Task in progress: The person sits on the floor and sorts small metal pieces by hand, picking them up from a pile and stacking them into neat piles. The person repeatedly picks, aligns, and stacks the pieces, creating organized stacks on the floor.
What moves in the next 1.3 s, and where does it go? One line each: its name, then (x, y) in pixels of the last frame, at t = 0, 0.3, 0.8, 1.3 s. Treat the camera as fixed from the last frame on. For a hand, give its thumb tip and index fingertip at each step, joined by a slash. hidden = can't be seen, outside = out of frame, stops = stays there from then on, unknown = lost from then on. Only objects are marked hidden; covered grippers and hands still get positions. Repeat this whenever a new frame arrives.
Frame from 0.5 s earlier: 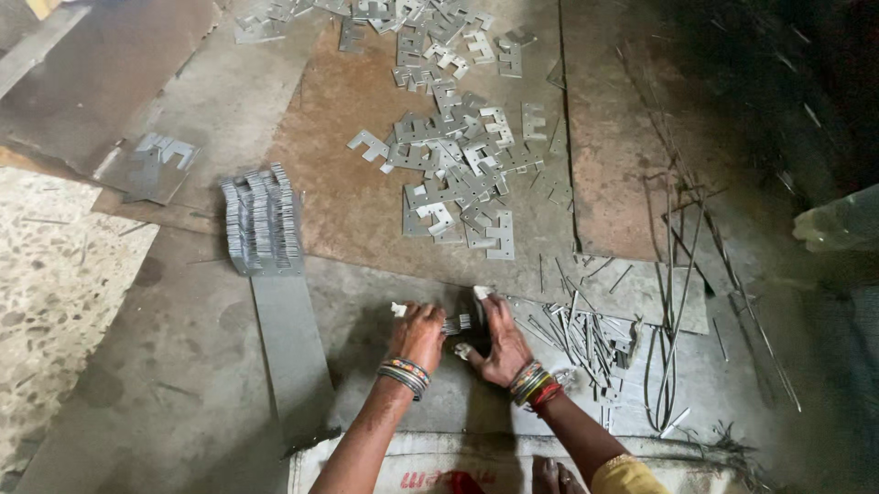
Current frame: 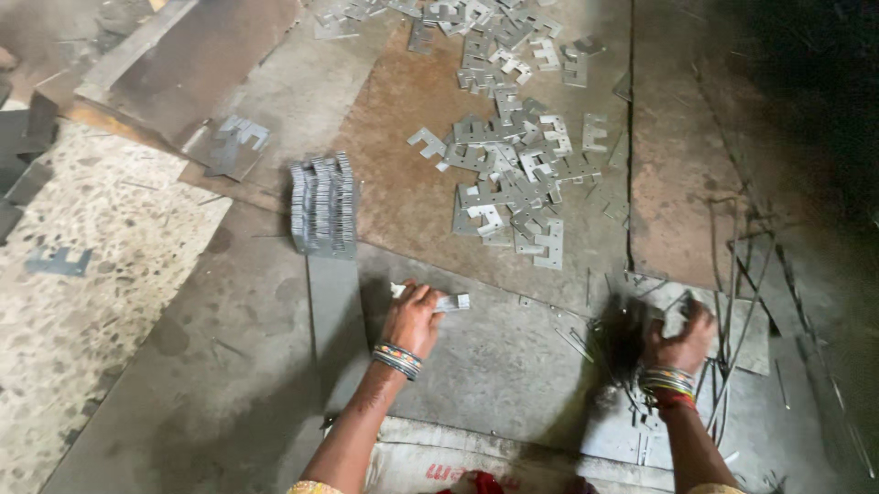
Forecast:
small stack of E-shaped metal plates: (442, 302) (352, 289) (321, 259) (329, 258)
long bent thin metal strips: (732, 333) (732, 333) (731, 340) (560, 231)
left hand: (439, 315)/(439, 300) (354, 299)/(349, 287) (333, 277)/(308, 241) (469, 323)/(430, 272)
right hand: (658, 316)/(691, 302) (715, 343)/(765, 346) (717, 353)/(731, 359) (559, 243)/(581, 210)

